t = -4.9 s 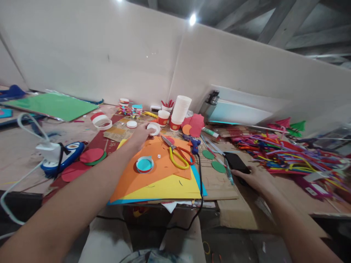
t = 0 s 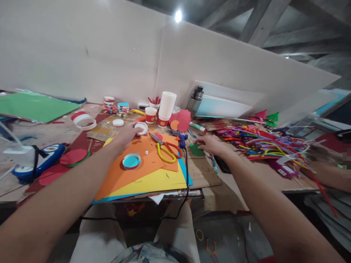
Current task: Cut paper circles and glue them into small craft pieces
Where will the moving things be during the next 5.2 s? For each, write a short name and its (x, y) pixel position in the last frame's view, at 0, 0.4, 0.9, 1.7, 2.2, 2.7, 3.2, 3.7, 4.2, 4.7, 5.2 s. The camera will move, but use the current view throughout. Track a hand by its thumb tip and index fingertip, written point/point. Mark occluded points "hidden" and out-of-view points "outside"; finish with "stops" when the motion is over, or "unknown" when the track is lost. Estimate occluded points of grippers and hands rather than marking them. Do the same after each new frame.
green paper circle: (198, 151) (195, 150) (189, 135) (155, 126) (161, 129) (161, 128) (160, 127) (160, 130) (159, 130) (158, 127) (158, 126)
green paper circle: (194, 148) (194, 147) (189, 142) (154, 138) (151, 135) (151, 135) (149, 135) (151, 134) (148, 136) stops
white cut paper cup base: (141, 129) (140, 128) (136, 130) (128, 135) stops
right hand: (199, 148)/(194, 144) (198, 152)/(194, 145) (189, 137)/(191, 135) (157, 128)/(160, 129) (161, 129)/(163, 132) (160, 129)/(163, 130) (157, 135)/(160, 128) (159, 132)/(156, 135) (160, 129)/(161, 132) stops

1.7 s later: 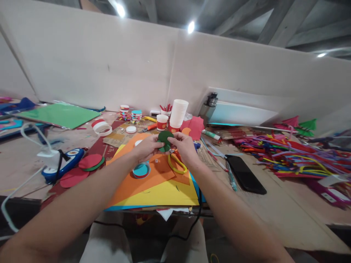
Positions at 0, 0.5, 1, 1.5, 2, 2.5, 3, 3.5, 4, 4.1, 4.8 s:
green paper circle: (165, 137) (170, 139) (170, 138) (170, 137) (169, 140) (169, 140) (167, 137) (168, 136) (171, 140) (169, 139) (165, 145)
green paper circle: (164, 148) (160, 145) (161, 145) (158, 144) (160, 144) (158, 144) (157, 146) (157, 145) (159, 145) (160, 146) (160, 149)
left hand: (169, 145)/(171, 139) (166, 134)/(167, 139) (168, 137)/(164, 140) (167, 138)/(164, 140) (169, 140)/(167, 142) (168, 139)/(164, 137) (164, 136)/(164, 140) (164, 136)/(163, 140) (168, 139)/(165, 143) stops
right hand: (167, 137)/(170, 138) (171, 138)/(173, 141) (170, 138)/(174, 139) (167, 143)/(170, 136) (169, 141)/(167, 144) (170, 138)/(171, 141) (169, 138)/(168, 138) (170, 138)/(170, 139) (169, 142)/(172, 137) (165, 144)/(167, 140) (166, 143)/(165, 143)

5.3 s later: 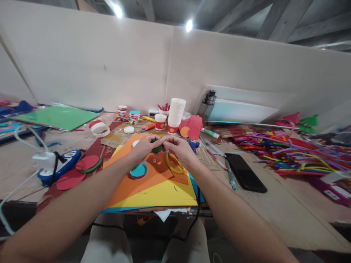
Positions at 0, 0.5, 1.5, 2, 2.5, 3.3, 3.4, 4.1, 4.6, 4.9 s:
green paper circle: (161, 145) (161, 147) (159, 142) (160, 140) (161, 141) (164, 138) (165, 138) (166, 138) (164, 140) (164, 141)
green paper circle: (156, 149) (157, 150) (155, 143) (155, 143) (155, 142) (155, 142) (155, 142) (156, 143) stops
left hand: (166, 140)/(162, 145) (167, 141)/(162, 145) (168, 146)/(163, 145) (166, 143)/(164, 144) (164, 144)/(162, 145) (163, 136)/(158, 136) (163, 136)/(158, 136) (165, 137)/(163, 139) (166, 143)/(162, 143) (166, 144)/(163, 144)
right hand: (162, 144)/(163, 143) (162, 142)/(164, 144) (165, 140)/(167, 145) (163, 142)/(164, 144) (162, 143)/(164, 144) (166, 137)/(167, 138) (165, 139)/(167, 139) (166, 139)/(168, 136) (166, 137)/(166, 142) (165, 138)/(165, 142)

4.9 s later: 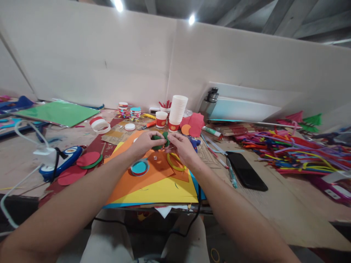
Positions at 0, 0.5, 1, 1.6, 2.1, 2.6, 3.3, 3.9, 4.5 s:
green paper circle: (157, 142) (157, 142) (157, 146) (157, 145) (159, 140) (155, 138) (154, 136) (160, 134) (157, 137)
left hand: (168, 141)/(164, 141) (167, 142)/(163, 141) (168, 139)/(164, 143) (167, 138)/(165, 143) (163, 139)/(163, 136) (160, 135)/(160, 131) (157, 130)/(156, 133) (165, 138)/(163, 131) (160, 126)/(163, 136)
right hand: (166, 135)/(167, 139) (166, 135)/(166, 138) (165, 140)/(166, 144) (166, 138)/(169, 144) (168, 137)/(172, 140) (170, 135)/(174, 138) stops

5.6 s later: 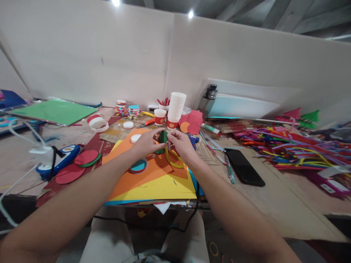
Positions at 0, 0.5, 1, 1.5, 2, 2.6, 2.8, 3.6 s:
green paper circle: (163, 137) (161, 135) (159, 134) (155, 129) (157, 130) stops
blue hot glue gun: (194, 140) (195, 134) (196, 129) (185, 126) (183, 128) (184, 128) stops
left hand: (167, 144)/(167, 130) (165, 142)/(164, 128) (164, 141)/(162, 128) (159, 135)/(157, 124) (161, 137)/(158, 124) stops

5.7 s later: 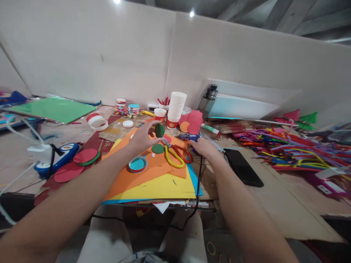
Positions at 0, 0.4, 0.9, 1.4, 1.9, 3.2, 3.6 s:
green paper circle: (160, 131) (162, 135) (167, 138) (166, 138) (165, 140) (167, 135) (166, 138)
left hand: (162, 139)/(161, 123) (163, 143)/(167, 127) (166, 138)/(162, 139) (166, 138)/(163, 139) (169, 143)/(165, 142) (168, 136)/(163, 137) (167, 135)/(163, 140)
right hand: (191, 140)/(193, 143) (164, 137)/(166, 137) (171, 134)/(170, 140) (166, 137)/(170, 145) (168, 140)/(168, 140) (165, 140)/(169, 139) (167, 137)/(169, 140)

